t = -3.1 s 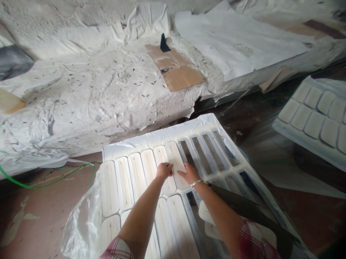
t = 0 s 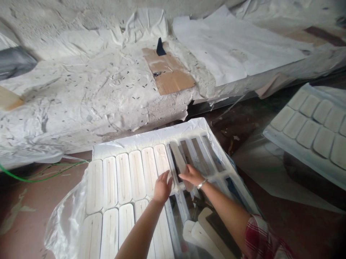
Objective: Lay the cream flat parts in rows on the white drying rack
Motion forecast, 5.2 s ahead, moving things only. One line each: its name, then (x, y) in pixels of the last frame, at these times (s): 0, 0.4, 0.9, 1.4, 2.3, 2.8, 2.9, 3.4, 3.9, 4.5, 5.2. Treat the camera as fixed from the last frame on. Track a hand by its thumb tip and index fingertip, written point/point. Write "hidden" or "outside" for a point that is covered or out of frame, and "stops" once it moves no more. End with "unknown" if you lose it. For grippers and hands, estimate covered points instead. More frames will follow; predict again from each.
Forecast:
cream flat oblong part: (215, 232) (215, 232) (215, 232) (215, 232) (240, 230) (250, 223) (215, 177) (202, 156) (192, 147) (189, 151) (190, 159)
left hand: (171, 177)/(169, 171) (172, 165)/(171, 170) (168, 166)/(167, 167) (174, 172)/(169, 158) (214, 217)/(205, 200) (208, 204)/(207, 201) (194, 189)/(193, 191) (198, 163)/(198, 170) (190, 166)/(193, 165) (186, 159)/(186, 165) (183, 163)/(181, 161)
right hand: (180, 176)/(183, 168) (180, 170)/(183, 167) (180, 169)/(182, 166) unknown

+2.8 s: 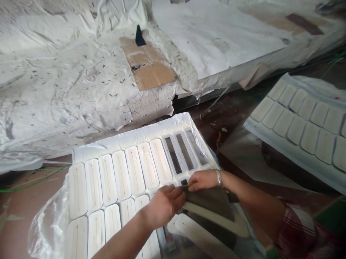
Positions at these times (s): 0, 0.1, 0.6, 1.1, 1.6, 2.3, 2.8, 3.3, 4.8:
cream flat oblong part: (214, 216) (187, 174) (180, 153) (172, 144) (170, 149) (172, 156) (172, 157) (171, 153) (171, 153)
cream flat oblong part: (201, 238) (201, 238) (201, 238) (201, 238) (201, 238) (201, 238) (201, 238) (197, 234) (185, 155)
left hand: (181, 200)/(182, 196) (169, 187)/(170, 188) (179, 159)/(179, 166) (174, 162)/(177, 161) (169, 156)/(170, 161) (167, 160)/(166, 158) (173, 170)/(169, 155) (176, 186)/(179, 176) (179, 179)/(181, 173)
right hand: (190, 185)/(193, 189) (188, 156)/(189, 159) (176, 176)/(183, 156) (177, 161)/(180, 146) (171, 165)/(177, 151) (178, 162)/(180, 160) (189, 181)/(192, 177) (203, 247)/(195, 227) (185, 153)/(188, 154)

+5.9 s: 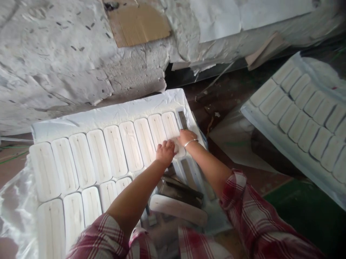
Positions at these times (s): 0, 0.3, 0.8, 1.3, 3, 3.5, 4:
cream flat oblong part: (178, 210) (178, 210) (176, 209) (174, 207) (196, 131) (195, 131) (188, 130)
left hand: (176, 153)/(173, 143) (176, 156)/(174, 143) (177, 159)/(174, 143) (177, 159)/(173, 143) (174, 144)/(174, 145) (189, 138)/(188, 132) (186, 136)/(186, 139)
right hand: (179, 137)/(181, 137) (178, 206)/(179, 191) (188, 206)/(183, 196) (179, 212)/(175, 201) (193, 126)/(193, 126) unknown

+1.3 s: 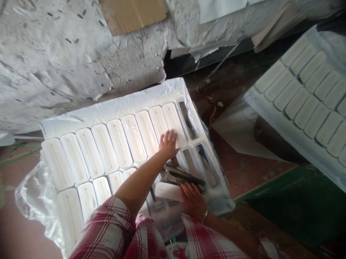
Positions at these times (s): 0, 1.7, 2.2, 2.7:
cream flat oblong part: (177, 193) (197, 115) (198, 113) (194, 114)
left hand: (179, 149)/(175, 134) (176, 135)/(176, 136) (190, 128)/(189, 123) (187, 127)/(187, 129)
right hand: (183, 197)/(179, 188) (194, 116)/(195, 116) unknown

